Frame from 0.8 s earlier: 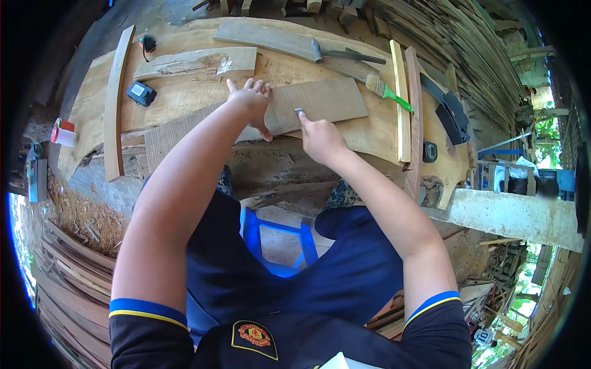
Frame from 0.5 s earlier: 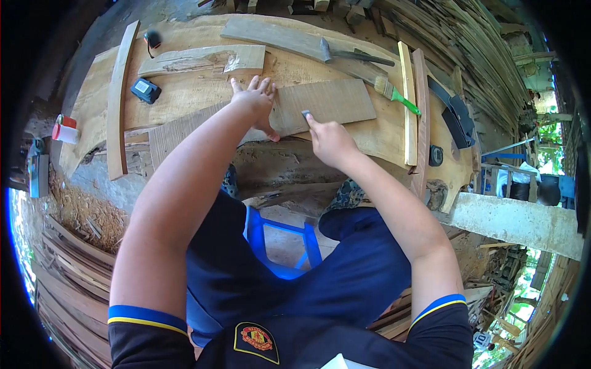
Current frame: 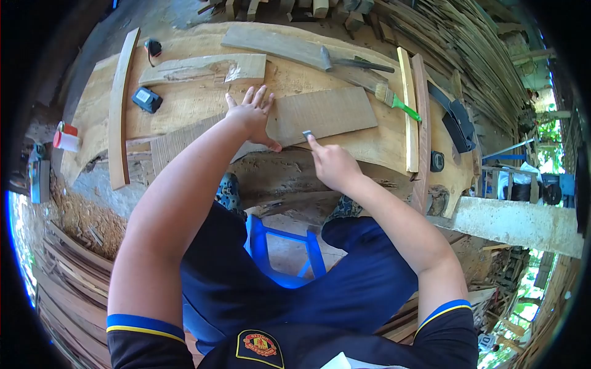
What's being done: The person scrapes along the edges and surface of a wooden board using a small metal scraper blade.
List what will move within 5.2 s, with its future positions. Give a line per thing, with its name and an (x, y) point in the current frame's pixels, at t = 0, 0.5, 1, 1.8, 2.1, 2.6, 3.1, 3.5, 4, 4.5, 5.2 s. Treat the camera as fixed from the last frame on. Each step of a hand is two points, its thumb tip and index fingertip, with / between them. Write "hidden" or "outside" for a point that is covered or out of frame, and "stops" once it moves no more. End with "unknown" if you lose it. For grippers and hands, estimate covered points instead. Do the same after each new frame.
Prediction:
small metal scraper blade: (308, 137) (306, 135) (303, 132) (299, 122) (292, 104) (293, 99) (305, 106) (305, 111) (289, 106) (290, 96) (306, 137)
right hand: (316, 154)/(311, 138) (313, 151)/(307, 134) (307, 153)/(306, 134) (305, 140)/(300, 125) (296, 119)/(291, 105) (297, 112)/(293, 100) (310, 119)/(305, 107) (310, 125)/(305, 112) (293, 121)/(290, 108) (292, 104)/(288, 93) (320, 135)/(315, 128)

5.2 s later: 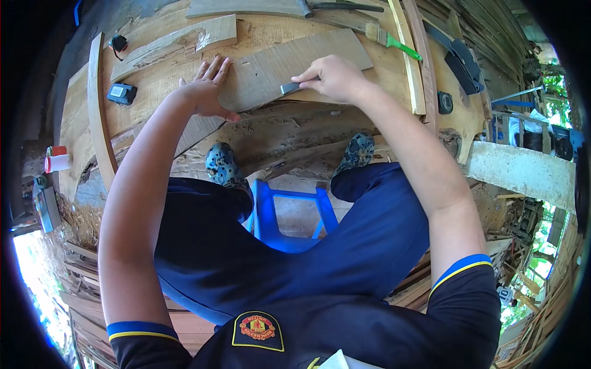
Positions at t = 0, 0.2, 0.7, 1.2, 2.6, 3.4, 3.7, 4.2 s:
small metal scraper blade: (292, 88) (314, 80) (296, 83) (276, 87) (295, 78) (321, 105) stops
left hand: (234, 124)/(229, 59) (234, 125)/(226, 60) (233, 123)/(230, 59) (231, 122)/(229, 59) (219, 117)/(224, 59) (195, 108)/(184, 109) (198, 100)/(189, 95) (203, 109)/(190, 109)
right hand: (307, 83)/(301, 77) (323, 81)/(317, 76) (310, 81)/(306, 75) (290, 82)/(286, 77) (307, 79)/(302, 73) (342, 104)/(333, 99) (348, 110)/(335, 104) (343, 107)/(331, 103)

